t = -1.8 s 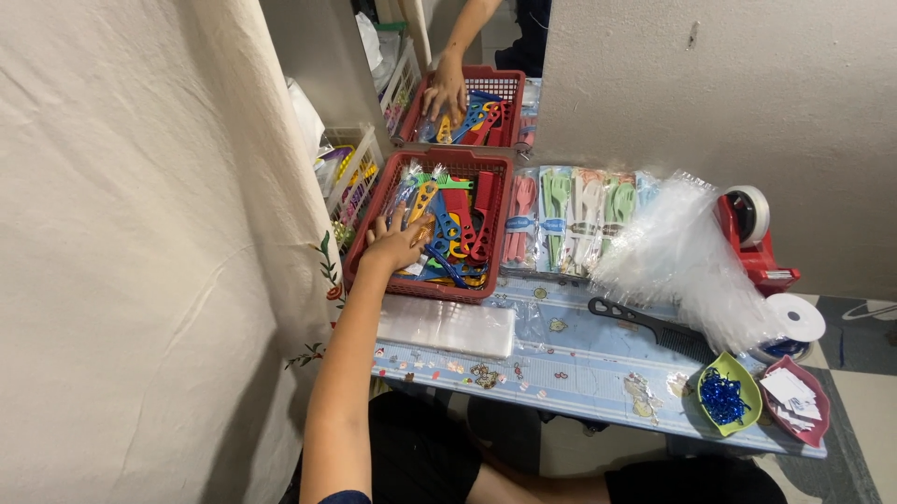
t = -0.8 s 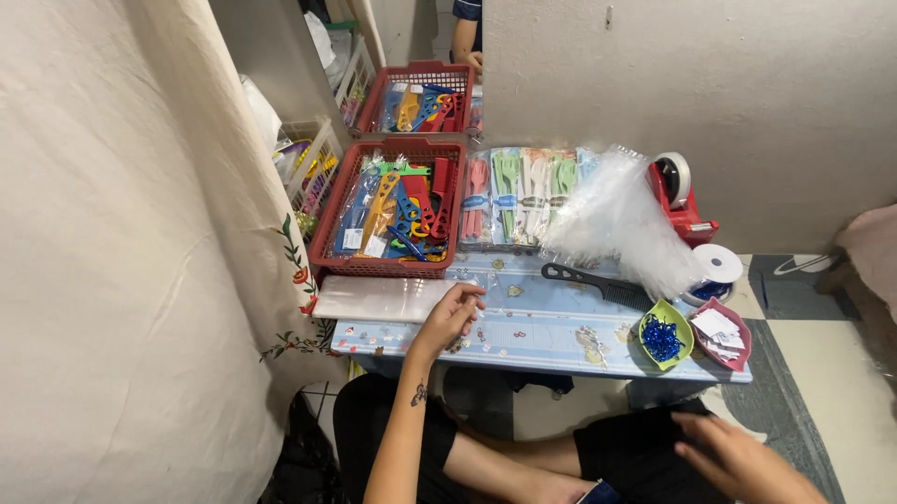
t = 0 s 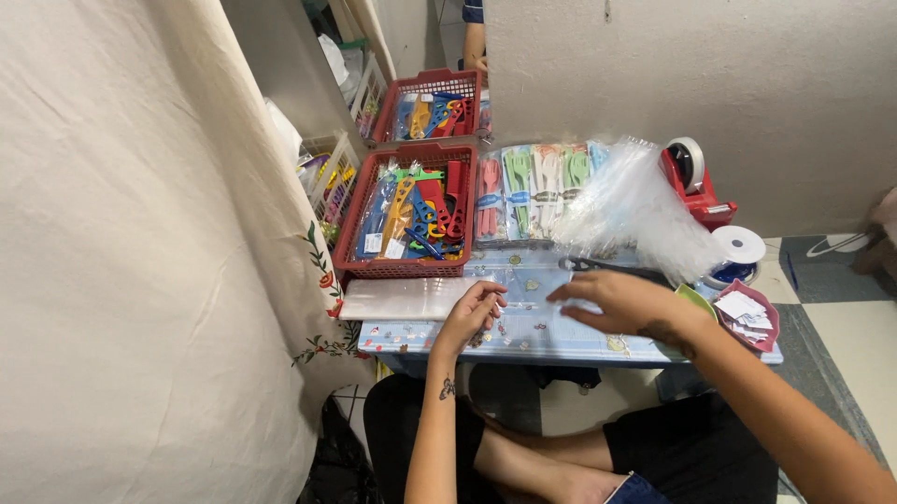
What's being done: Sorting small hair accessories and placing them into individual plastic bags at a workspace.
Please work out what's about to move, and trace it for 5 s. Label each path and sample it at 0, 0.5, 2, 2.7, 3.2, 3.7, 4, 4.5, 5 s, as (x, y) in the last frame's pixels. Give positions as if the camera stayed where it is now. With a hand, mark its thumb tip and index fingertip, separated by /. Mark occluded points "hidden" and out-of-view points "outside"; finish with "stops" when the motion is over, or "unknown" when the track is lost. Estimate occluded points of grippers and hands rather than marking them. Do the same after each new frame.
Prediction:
clear plastic bag: (524, 325) (505, 383) (524, 349) (542, 339) (542, 331) stops
left hand: (492, 294)/(502, 287) (488, 289)/(507, 287) (525, 292)/(523, 258) (523, 289)/(523, 272) (527, 289)/(515, 301) (527, 290)/(527, 270) (524, 289)/(527, 274) stops
right hand: (565, 311)/(559, 302) (537, 304)/(535, 303) (538, 290)/(539, 289) (539, 288)/(543, 292) (540, 288)/(532, 262) (540, 286)/(538, 272) stops

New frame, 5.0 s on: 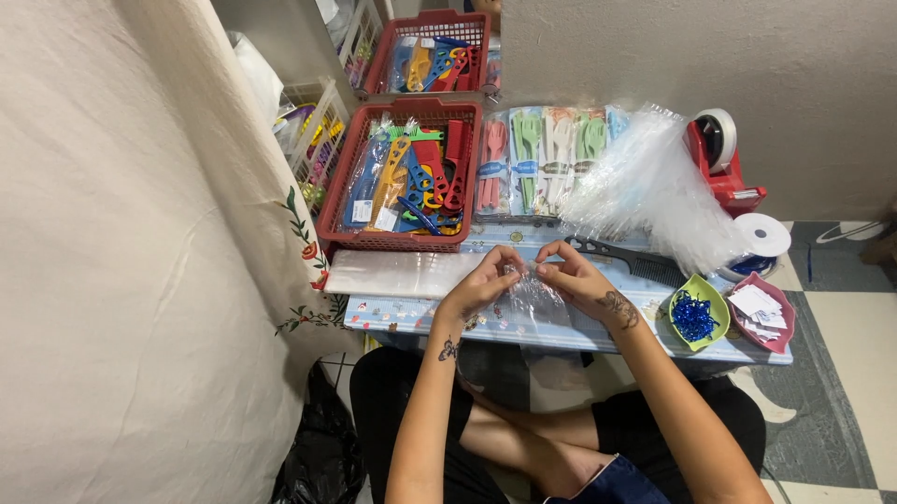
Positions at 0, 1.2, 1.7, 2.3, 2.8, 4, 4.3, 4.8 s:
clear plastic bag: (533, 322) (458, 342) (456, 357) (455, 357) (473, 358) (509, 348) (503, 354) (501, 352)
red comb: (432, 164) (432, 164) (429, 172) (457, 155) (531, 229) (586, 238) (582, 234) (591, 229)
left hand: (519, 277)/(521, 262) (443, 297)/(444, 289) (443, 299)/(448, 294) (444, 300)/(447, 294) (449, 290)/(448, 287) (528, 300)/(529, 283) (526, 298)/(516, 254) (528, 302)/(517, 252)
right hand: (539, 270)/(539, 260) (469, 215)/(466, 212) (444, 221)/(444, 186) (483, 162)/(481, 146) (606, 205)/(595, 203) (660, 193)/(641, 189) (642, 191)/(627, 189) (658, 175)/(642, 173)

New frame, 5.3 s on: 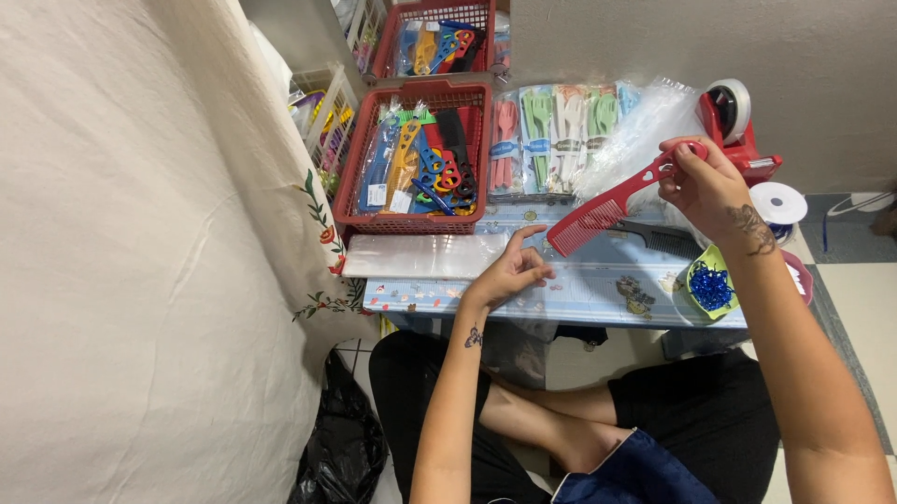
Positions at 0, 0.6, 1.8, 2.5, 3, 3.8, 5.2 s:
clear plastic bag: (524, 329) (528, 326) (543, 316) (557, 314) stops
red comb: (614, 203) (620, 199) (556, 237) (557, 311) (550, 318) stops
small white paper label: hidden hidden hidden hidden hidden (787, 246) (557, 256)
left hand: (548, 273)/(544, 224) (549, 271)/(547, 225) (555, 274)/(553, 230) (559, 279)/(564, 256) (553, 280)/(558, 266) stops
right hand: (683, 146)/(667, 146) (690, 141)/(673, 140) (568, 175)/(563, 164) (581, 246)/(571, 209) (790, 272)/(777, 251) (810, 252)/(800, 244) (562, 235)/(562, 231)

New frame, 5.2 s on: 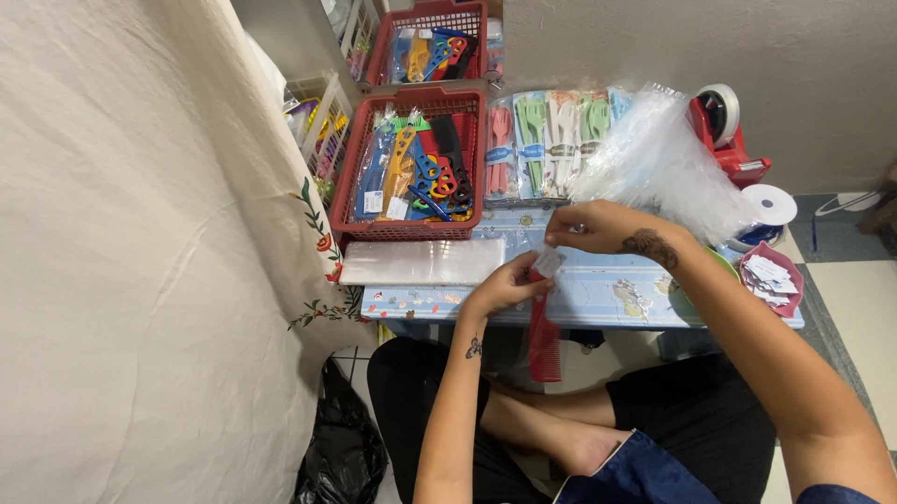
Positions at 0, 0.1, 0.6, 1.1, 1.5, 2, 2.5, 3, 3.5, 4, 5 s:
clear plastic bag: (542, 322) (543, 321) (558, 319) (544, 333) (537, 340) (574, 330) (572, 334) (568, 340) (531, 336) (524, 340) (512, 333)
red comb: (542, 325) (543, 324) (558, 319) (546, 332) (538, 335) (575, 327) (572, 331) (569, 338) (531, 334) (525, 339) (512, 330)
small white paper label: (548, 262) (546, 262) (561, 368) (546, 378) (533, 380) (583, 370) (581, 375) (576, 381) (521, 367) (513, 378) (498, 372)
left hand: (550, 288)/(548, 269) (551, 286)/(547, 272) (543, 275)/(544, 264) (551, 275)/(549, 267) (560, 269)/(558, 268) (563, 272)/(563, 266) (566, 274)/(563, 269) (570, 273)/(571, 274) (563, 276)/(567, 272) (556, 285)/(568, 273) (555, 276)/(568, 274)
right hand: (552, 241)/(552, 238) (550, 246)/(551, 243) (557, 252)/(562, 245) (575, 272)/(576, 266) (576, 272)/(575, 270) (584, 269)/(585, 265) (580, 273)/(580, 269) (576, 275)/(577, 249) (573, 272)/(563, 257) (566, 263)/(556, 265) (564, 264)/(556, 263)

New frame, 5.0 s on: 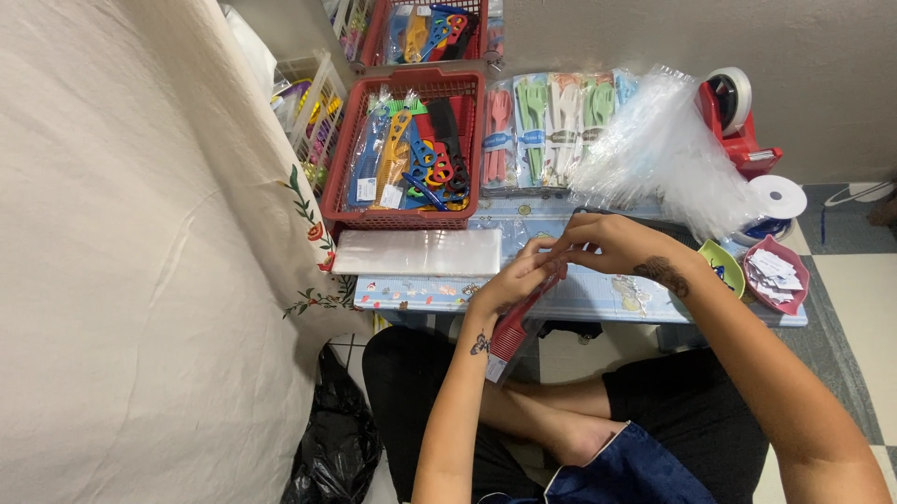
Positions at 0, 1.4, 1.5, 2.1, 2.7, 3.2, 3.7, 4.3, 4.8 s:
clear plastic bag: (510, 329) (523, 331) (525, 331) (534, 334) stops
red comb: (510, 326) (523, 327) (525, 328) (533, 329) stops
small white paper label: (495, 368) (514, 371) (516, 371) (528, 380) stops
blue twist tie: hidden hidden hidden (727, 278) (567, 283) (566, 258) stops
left hand: (556, 270)/(570, 268) (554, 263)/(570, 267) (554, 263)/(571, 265) (555, 264)/(572, 261) (560, 264)/(576, 249) stops
right hand: (567, 260)/(557, 258) (735, 268)/(730, 253) (728, 280)/(727, 266) (733, 289)/(728, 269) (589, 281)/(578, 273) (578, 261)/(579, 253) stops

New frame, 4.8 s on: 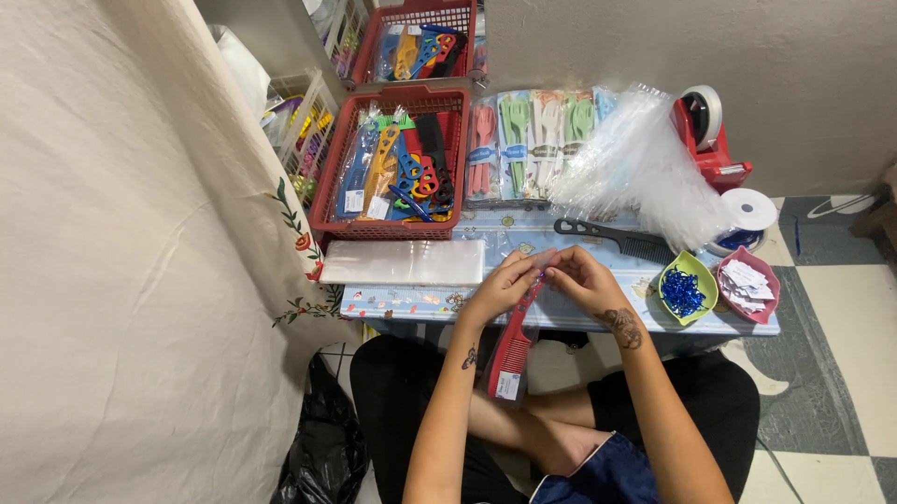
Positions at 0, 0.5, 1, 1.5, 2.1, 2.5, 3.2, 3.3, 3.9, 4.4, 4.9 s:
red comb: (512, 340) (508, 339) (505, 338) (500, 336) (499, 334) stops
small white paper label: (507, 385) (503, 381) (498, 381) (484, 377) (483, 376) (482, 376) (480, 377) (480, 377) (479, 379) (479, 380) hidden
left hand: (538, 274)/(548, 255) (535, 275)/(548, 254) (536, 273)/(525, 258) (539, 277)/(535, 269) (540, 276)/(535, 263) (539, 277)/(537, 265) (540, 282)/(539, 267) (541, 282)/(538, 267) (541, 284)/(536, 273) (545, 292)/(539, 278) (542, 292)/(538, 284)

